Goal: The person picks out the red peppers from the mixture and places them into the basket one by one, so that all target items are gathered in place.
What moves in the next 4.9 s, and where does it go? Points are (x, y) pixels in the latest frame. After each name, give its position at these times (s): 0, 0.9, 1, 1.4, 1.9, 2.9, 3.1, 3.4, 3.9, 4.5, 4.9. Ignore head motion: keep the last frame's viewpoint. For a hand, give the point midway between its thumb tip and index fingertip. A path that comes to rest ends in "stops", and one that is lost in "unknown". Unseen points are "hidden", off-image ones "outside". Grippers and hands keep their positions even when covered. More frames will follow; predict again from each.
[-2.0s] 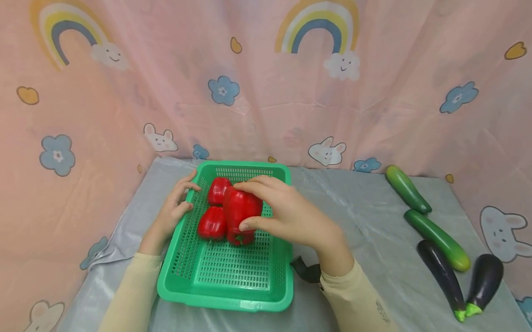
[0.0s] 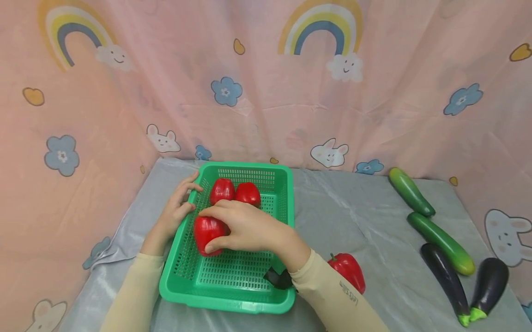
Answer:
red bell pepper: (210, 235) (205, 254) (204, 257) (204, 264) (206, 270) stops
right hand: (212, 233) (206, 251) (205, 253) (204, 260) (207, 262) (207, 256) (206, 253) (206, 250) (212, 247) (234, 241) (251, 232)

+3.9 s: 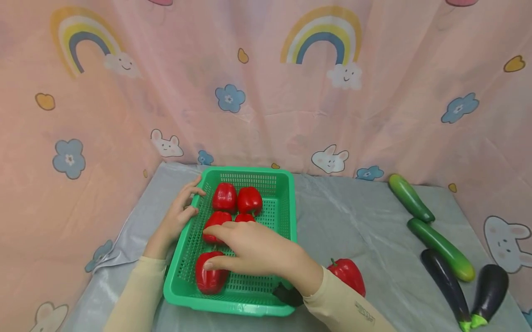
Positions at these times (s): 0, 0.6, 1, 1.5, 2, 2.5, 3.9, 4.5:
right hand: (215, 250) (237, 244) (254, 235) (285, 233) (312, 238) (327, 253) (348, 278) (349, 275)

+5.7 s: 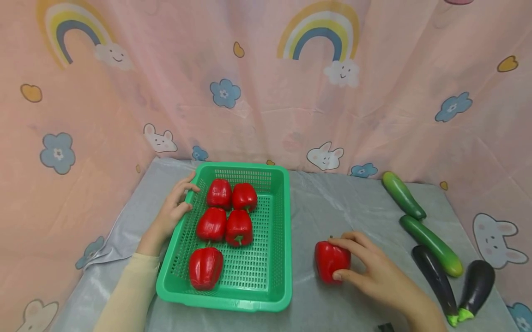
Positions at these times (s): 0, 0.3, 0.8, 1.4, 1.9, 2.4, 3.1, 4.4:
red bell pepper: (332, 262) (329, 256) (322, 245) (307, 237) (286, 236) (263, 244) (245, 252) (243, 271)
right hand: (334, 258) (332, 253) (327, 243) (312, 237) (292, 237) (266, 242) (248, 249) (244, 266)

